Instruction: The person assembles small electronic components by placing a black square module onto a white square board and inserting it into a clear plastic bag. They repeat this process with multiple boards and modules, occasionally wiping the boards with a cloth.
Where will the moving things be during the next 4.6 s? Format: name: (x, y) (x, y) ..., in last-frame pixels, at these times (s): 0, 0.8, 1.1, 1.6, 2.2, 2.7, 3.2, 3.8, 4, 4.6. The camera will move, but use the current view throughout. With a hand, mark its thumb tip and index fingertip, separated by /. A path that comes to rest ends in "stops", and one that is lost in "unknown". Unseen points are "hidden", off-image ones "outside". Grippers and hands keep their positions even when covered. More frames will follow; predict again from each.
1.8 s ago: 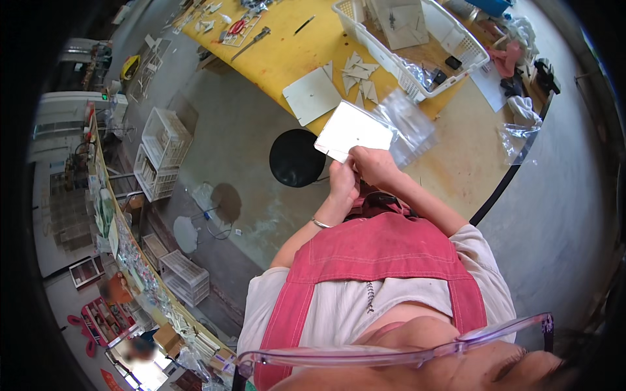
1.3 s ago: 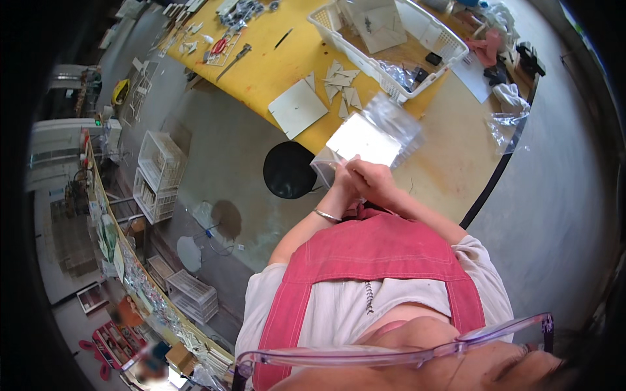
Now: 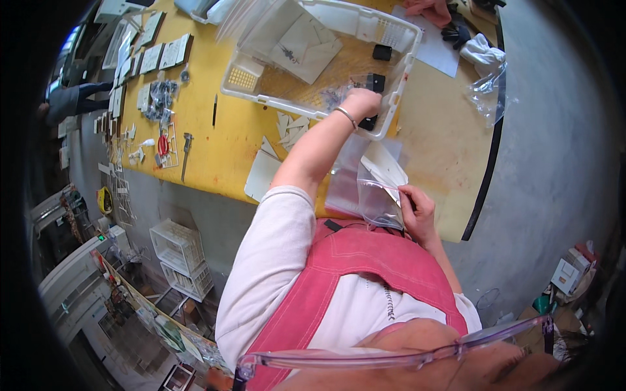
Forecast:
white square board with black module: (384, 168) (383, 178) (382, 185) (386, 182) (378, 185) (378, 186) (379, 182) (387, 195) (395, 215) (361, 241)
clear plastic zip bag: (380, 184) (372, 187) (371, 189) (381, 192) (371, 193) (372, 196) (369, 194) (378, 201) (384, 212) (367, 235)
small clear packet of dark parts: (337, 99) (336, 230) (363, 215) hidden hidden hidden (388, 182) hidden hidden hidden
white triangular pieces: (316, 167) (316, 167) (316, 167) (316, 167) (316, 162) (316, 158) (323, 217) hidden hidden hidden
left hand: (371, 106)/(374, 103) (321, 232)/(324, 223) (362, 210)/(361, 197) (317, 203)/(318, 195) (324, 148)/(313, 154) (322, 163)/(311, 166) (331, 225)/(328, 216) (338, 211)/(329, 191) (358, 206)/(356, 189) (323, 242)/(327, 235)
right hand: (403, 195)/(402, 190) (380, 205)/(381, 201) (372, 211)/(373, 207) (400, 190)/(400, 185) (398, 195)/(397, 192) (396, 198)/(396, 193) (374, 210)/(375, 208) (395, 200)/(393, 195) (404, 209)/(400, 205) (413, 214)/(411, 213)

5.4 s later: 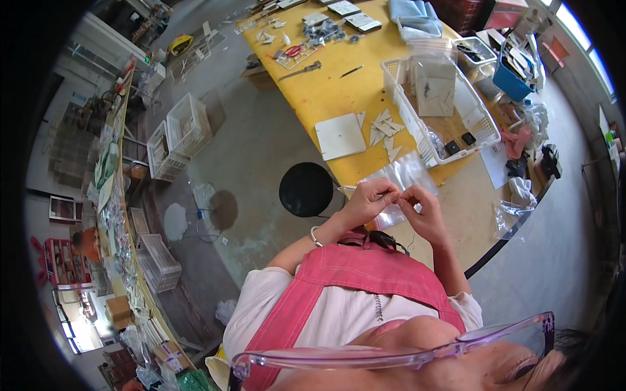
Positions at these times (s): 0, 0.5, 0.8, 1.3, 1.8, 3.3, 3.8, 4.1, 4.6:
white square board with black module: (391, 204) (387, 215) (382, 196) (403, 173) (452, 141) (435, 111) stops
clear plastic zip bag: (390, 202) (384, 212) (379, 198) (400, 176) (442, 151) (436, 107) stops
clear plastic zip bag: (400, 180) (400, 180) (400, 180) (400, 180) (400, 180) (397, 193) (399, 188) stops
left hand: (396, 195)/(396, 197) (388, 189)/(387, 193) (376, 158)/(377, 162) (410, 115)/(411, 119) (436, 149)/(441, 139) (351, 211)/(351, 206) (380, 197)/(379, 200) stops
right hand: (399, 202)/(403, 200) (400, 216)/(401, 215) (409, 232)/(410, 232) (423, 202)/(425, 211) (436, 128)/(439, 126) (382, 212)/(382, 214) (386, 207)/(388, 208) stops

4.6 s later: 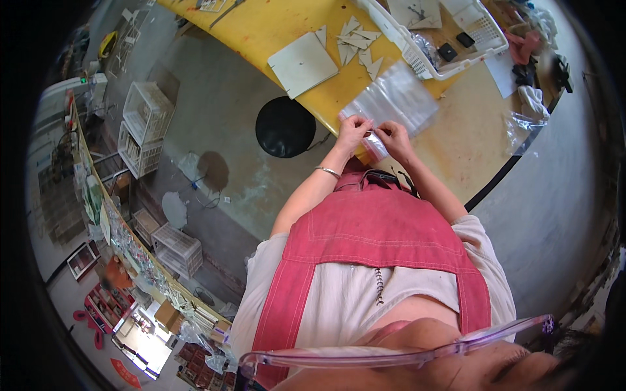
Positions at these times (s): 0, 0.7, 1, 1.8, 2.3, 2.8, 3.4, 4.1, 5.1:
black square module: (447, 52) (447, 52) (447, 52) (447, 52) (447, 52) (445, 50) (444, 52) (437, 24) (331, 64)
left hand: (371, 120)/(369, 124) (375, 122)/(373, 125) (378, 121)/(377, 124) (360, 119)/(353, 111) (354, 120)/(350, 109) (296, 89)/(278, 92) (306, 87)/(285, 88) (305, 82)/(284, 89) (300, 84)/(285, 88)
right hand: (376, 131)/(378, 131) (380, 129)/(382, 128) (380, 128)/(382, 128) (389, 131)/(385, 127) (392, 161)/(390, 143) (442, 55)/(448, 43) (446, 60)/(447, 53) (442, 30)/(450, 30) (335, 60)/(342, 63)

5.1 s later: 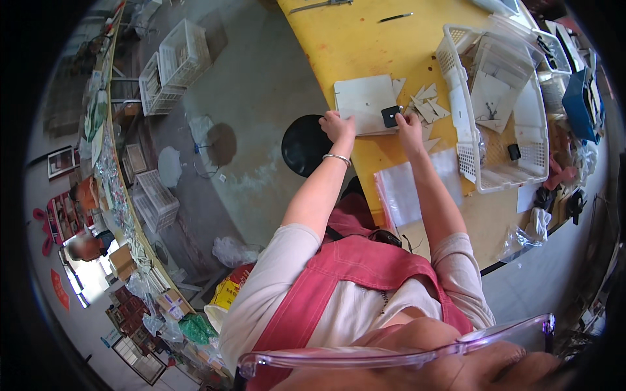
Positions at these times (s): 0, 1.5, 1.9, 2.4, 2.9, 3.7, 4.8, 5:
white square board: (366, 105) (373, 207) (344, 220) (344, 218) (326, 224) (333, 213) (363, 205) (364, 205)
left hand: (352, 118)/(336, 115) (345, 201)/(347, 193) (337, 208)/(356, 199) (332, 210)/(345, 194) (309, 218)/(316, 206) (320, 209)/(323, 199) (354, 198)/(357, 191) (356, 198)/(360, 190)
right hand: (396, 114)/(400, 120) (391, 223)/(388, 207) (353, 234)/(354, 213) (377, 205)/(369, 184) (355, 209)/(355, 199) (394, 208)/(398, 206) (393, 201)/(395, 200) (394, 207)/(396, 205)

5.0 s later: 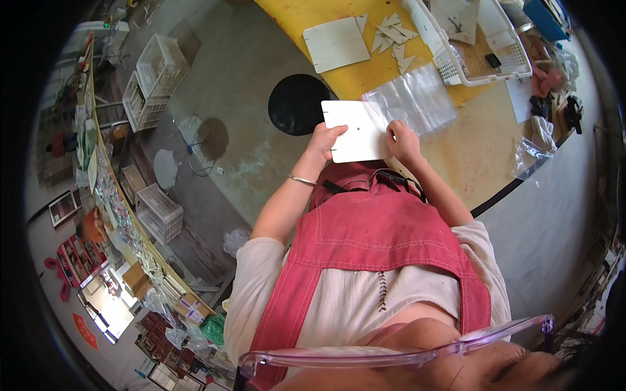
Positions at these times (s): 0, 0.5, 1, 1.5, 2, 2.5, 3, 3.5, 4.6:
clear plastic zip bag: (411, 104) (410, 104) (408, 104) (408, 104) (414, 104) (418, 107) (421, 116) (421, 117) (414, 115)
white square board: (357, 130) (359, 130) (366, 135) (361, 130) (368, 132) (376, 125) (380, 117) (378, 112) (370, 115)
left hand: (348, 127)/(350, 121) (348, 129)/(350, 122) (355, 133)/(357, 124) (352, 130)/(352, 122) (363, 134)/(363, 129) (370, 133)/(371, 128) (372, 124)/(375, 119) (371, 122)/(371, 118) (367, 124)/(369, 116)
right hand: (390, 133)/(391, 131) (398, 141)/(399, 136) (400, 136)/(398, 131) (407, 139)/(406, 134) (392, 133)/(392, 123) (385, 117)/(387, 117) (387, 114)/(390, 112) (382, 109)/(386, 108) (378, 123)/(381, 116)

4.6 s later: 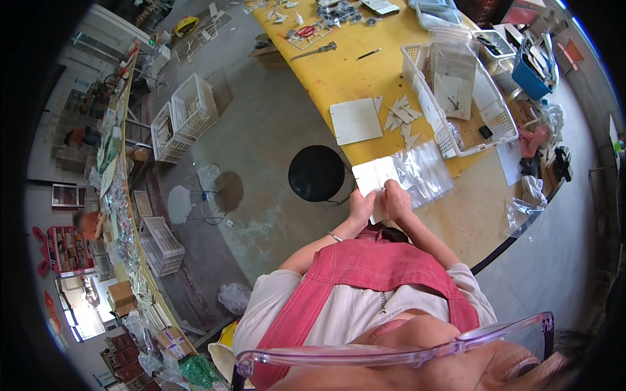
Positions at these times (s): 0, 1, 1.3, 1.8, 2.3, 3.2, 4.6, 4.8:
clear plastic zip bag: (414, 177) (399, 167) (406, 165) (402, 171) (397, 167) (402, 159) (396, 174) (399, 164)
white square board: (379, 185) (379, 167) (395, 171) (394, 182) (390, 182) (378, 167) (385, 176) (387, 170)
left hand: (375, 192)/(377, 186) (373, 186)/(373, 177) (377, 194)/(383, 176) (380, 192)/(391, 179) (384, 192)/(395, 182) (373, 174)/(373, 164) (376, 185)/(379, 174) (380, 183)/(385, 174)
right hand: (385, 192)/(388, 186) (385, 191)/(389, 188) (399, 172)/(402, 171) (424, 180)/(423, 177) (414, 175)/(417, 173) (392, 186)/(400, 179) (441, 191)/(444, 188) (393, 186)/(401, 171)

